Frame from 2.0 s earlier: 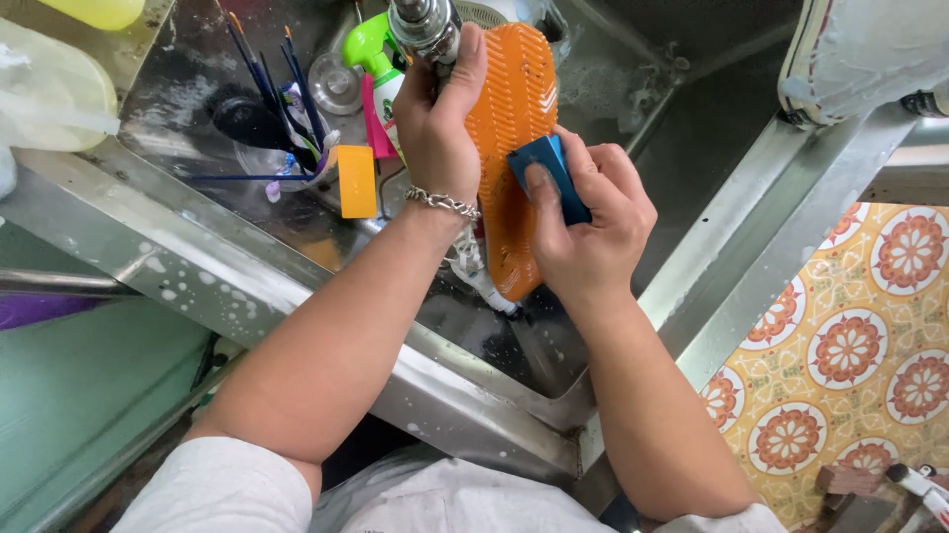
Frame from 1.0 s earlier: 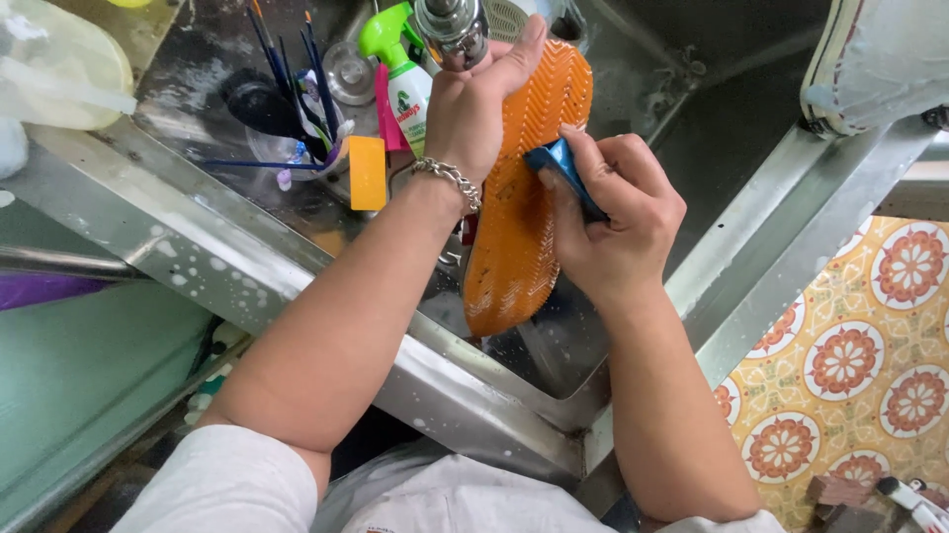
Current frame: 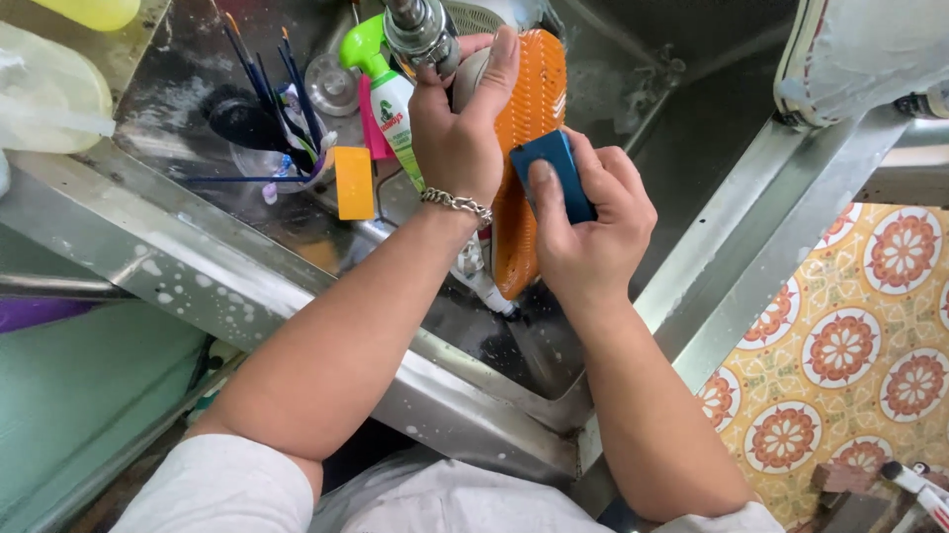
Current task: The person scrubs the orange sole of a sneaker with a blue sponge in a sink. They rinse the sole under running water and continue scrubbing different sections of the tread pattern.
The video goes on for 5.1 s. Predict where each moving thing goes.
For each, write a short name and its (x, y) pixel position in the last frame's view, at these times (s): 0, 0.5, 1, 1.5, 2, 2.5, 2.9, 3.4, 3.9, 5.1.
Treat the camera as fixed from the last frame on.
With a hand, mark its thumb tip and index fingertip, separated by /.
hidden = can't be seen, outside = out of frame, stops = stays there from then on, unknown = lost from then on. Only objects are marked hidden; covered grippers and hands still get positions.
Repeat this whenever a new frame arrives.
sneaker with orange sole: (516, 160) (517, 151) (521, 137) (523, 140) (527, 141) (527, 149) (525, 155) (522, 155) (526, 158) (530, 155)
blue sponge: (553, 175) (548, 186) (557, 187) (551, 192) (558, 182) (543, 212) (554, 198) (541, 212) (546, 215) (557, 206)
left hand: (504, 45)/(505, 56) (498, 56)/(498, 91) (469, 36)/(467, 26) (466, 47)/(470, 42) (461, 52)/(466, 50) (466, 47)/(470, 49) (466, 57)/(469, 56) (465, 46)/(471, 62) (471, 50)/(469, 43) (472, 50)/(468, 46)
right hand: (541, 162)/(557, 130) (535, 173)/(551, 141) (549, 172)/(563, 147) (545, 180)/(561, 145) (555, 169)/(568, 140) (537, 200)/(555, 168) (549, 186)/(566, 156) (535, 201)/(551, 170) (541, 204)/(559, 169) (552, 193)/(569, 166)

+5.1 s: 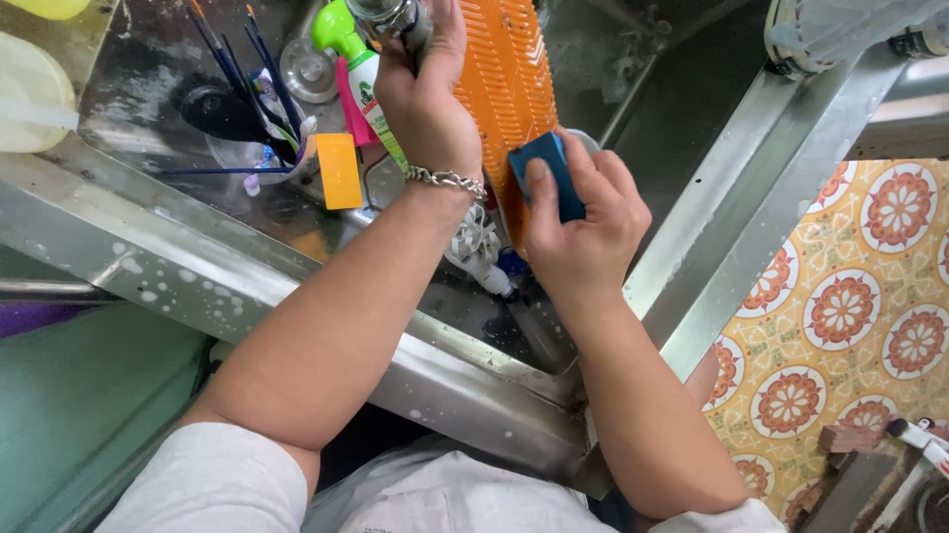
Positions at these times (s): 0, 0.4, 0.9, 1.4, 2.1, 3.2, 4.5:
sneaker with orange sole: (516, 126) (515, 126) (506, 141) (502, 142) (507, 131) stops
blue sponge: (547, 176) (544, 180) (557, 176) (534, 186) (540, 188) (533, 194) (522, 198)
left hand: (448, 17)/(444, 14) (445, 17)/(444, 13) (448, 11)/(451, 16) (467, 16)/(471, 30) (448, 10)/(449, 18) (435, 24)/(446, 28) (421, 31)/(437, 23)
right hand: (541, 163)/(557, 134) (538, 169)/(555, 137) (549, 162)/(568, 131) (525, 173)/(540, 143) (526, 175)/(547, 141) (528, 180)/(549, 144) (521, 185)/(543, 155)

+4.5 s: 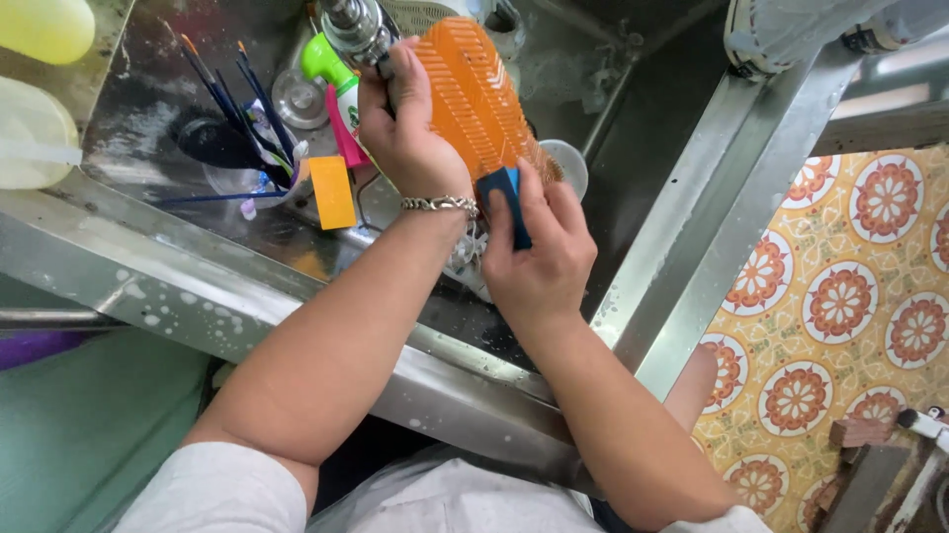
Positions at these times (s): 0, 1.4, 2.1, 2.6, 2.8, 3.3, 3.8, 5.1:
sneaker with orange sole: (489, 141) (485, 179) (489, 164) (503, 164) (507, 161) (519, 188) (513, 172) (516, 172)
blue sponge: (504, 206) (519, 167) (526, 161) (604, 125) (588, 116) (584, 111) (600, 118) (594, 115)
left hand: (399, 57)/(414, 49) (466, 26)/(480, 46) (461, 15)/(486, 44) (489, 29)/(502, 39) (506, 43)/(501, 37) (528, 71)/(532, 75) (499, 41)/(505, 45) (507, 52)/(513, 50)
right hand: (502, 194)/(520, 164) (503, 158)/(519, 121) (513, 151)/(534, 114) (600, 111)/(639, 72) (581, 105)/(612, 68) (574, 100)/(604, 59) (590, 103)/(621, 70) (587, 100)/(617, 64)

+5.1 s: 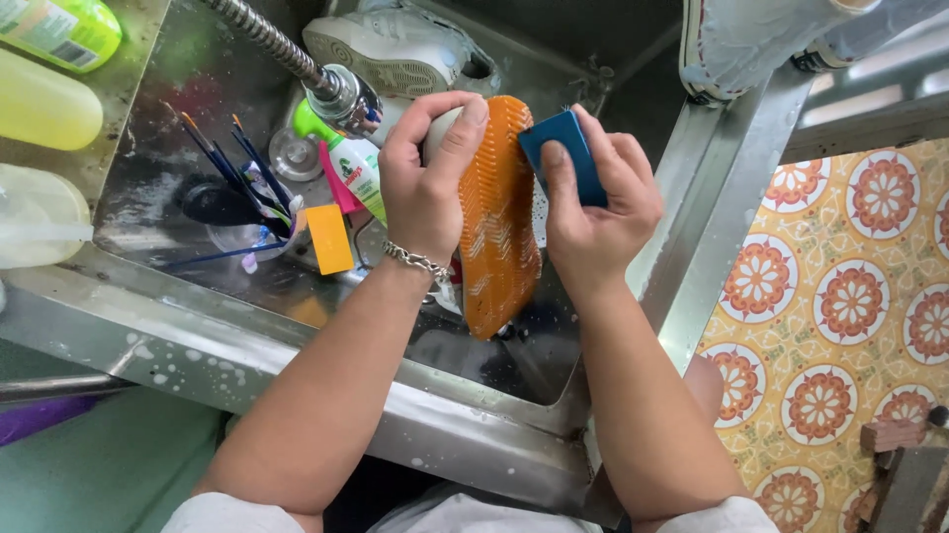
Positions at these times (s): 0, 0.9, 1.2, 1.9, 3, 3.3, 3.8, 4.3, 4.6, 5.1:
sneaker with orange sole: (495, 215) (480, 207) (489, 205) (496, 209) (482, 205) (475, 186) (483, 207) (491, 216) (484, 202) (481, 207)
blue sponge: (564, 157) (538, 180) (575, 163) (560, 162) (558, 165) (557, 172) (611, 150) (562, 158) (559, 159) (538, 173)
left hand: (475, 110)/(482, 105) (487, 125)/(479, 110) (457, 101)/(466, 94) (482, 122)/(484, 107) (501, 133)/(488, 113) (516, 143)/(491, 115) (445, 91)/(462, 90) (478, 106)/(488, 107) (506, 131)/(490, 109) (489, 126)/(483, 110)
right hand: (555, 144)/(579, 110) (529, 169)/(550, 134) (566, 150)/(592, 115) (550, 150)/(575, 118) (550, 151)/(571, 123) (547, 157)/(568, 131) (613, 133)/(622, 114) (552, 144)/(576, 110) (554, 145)/(574, 116) (533, 159)/(551, 130)

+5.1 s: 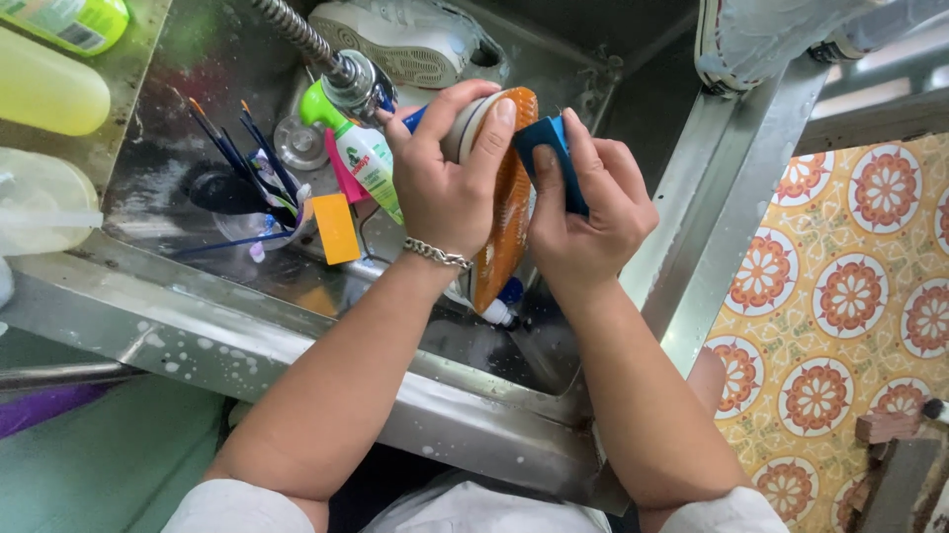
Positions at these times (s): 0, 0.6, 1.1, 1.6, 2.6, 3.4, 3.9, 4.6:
blue sponge: (553, 161) (584, 144) (571, 143) (577, 129) (568, 191) (565, 189) (569, 182) (564, 182)
left hand: (505, 114)/(498, 98) (502, 104)/(513, 94) (504, 113)/(505, 97) (485, 91)/(496, 85) (449, 75)/(466, 79) (446, 73)/(467, 86) (442, 76)/(459, 76) (448, 81)/(461, 78)
right hand: (548, 148)/(568, 118) (578, 129)/(608, 97) (566, 130)/(593, 98) (570, 116)/(603, 80) (563, 182)/(575, 152) (555, 178)/(575, 149) (563, 168)/(584, 140) (554, 170)/(577, 143)

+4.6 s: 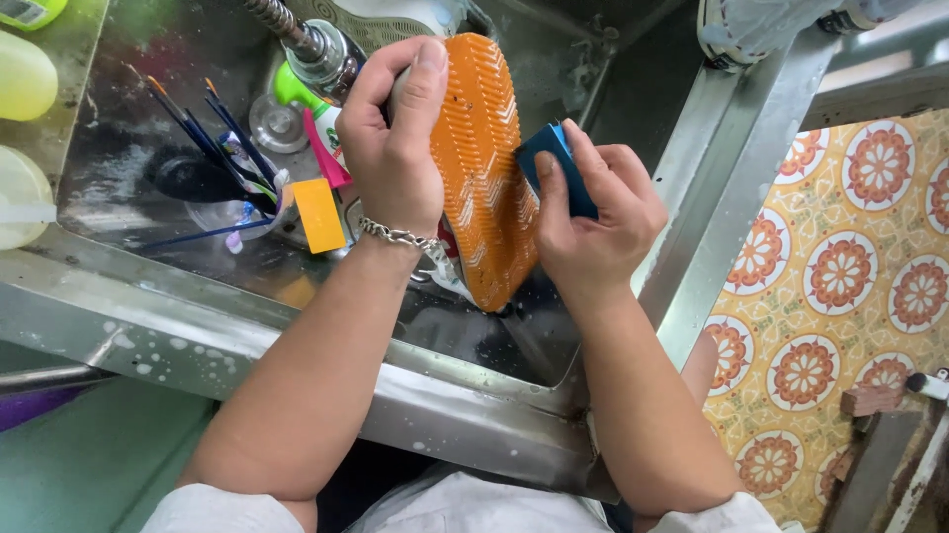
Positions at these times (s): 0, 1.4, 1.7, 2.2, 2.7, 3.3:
sneaker with orange sole: (482, 173) (473, 197) (473, 197) (473, 198) (483, 204) (480, 204)
blue sponge: (556, 167) (555, 175) (543, 173) (550, 179) (530, 165) (520, 166)
left hand: (428, 58)/(443, 54) (448, 48)/(471, 75) (449, 52)/(466, 83) (449, 53)/(470, 81) (475, 57)/(493, 85) (472, 57)/(487, 85)
right hand: (546, 155)/(570, 126) (542, 164)/(555, 133) (530, 162)/(541, 131) (536, 169)/(545, 144) (523, 158)/(537, 125) (509, 154)/(520, 123)

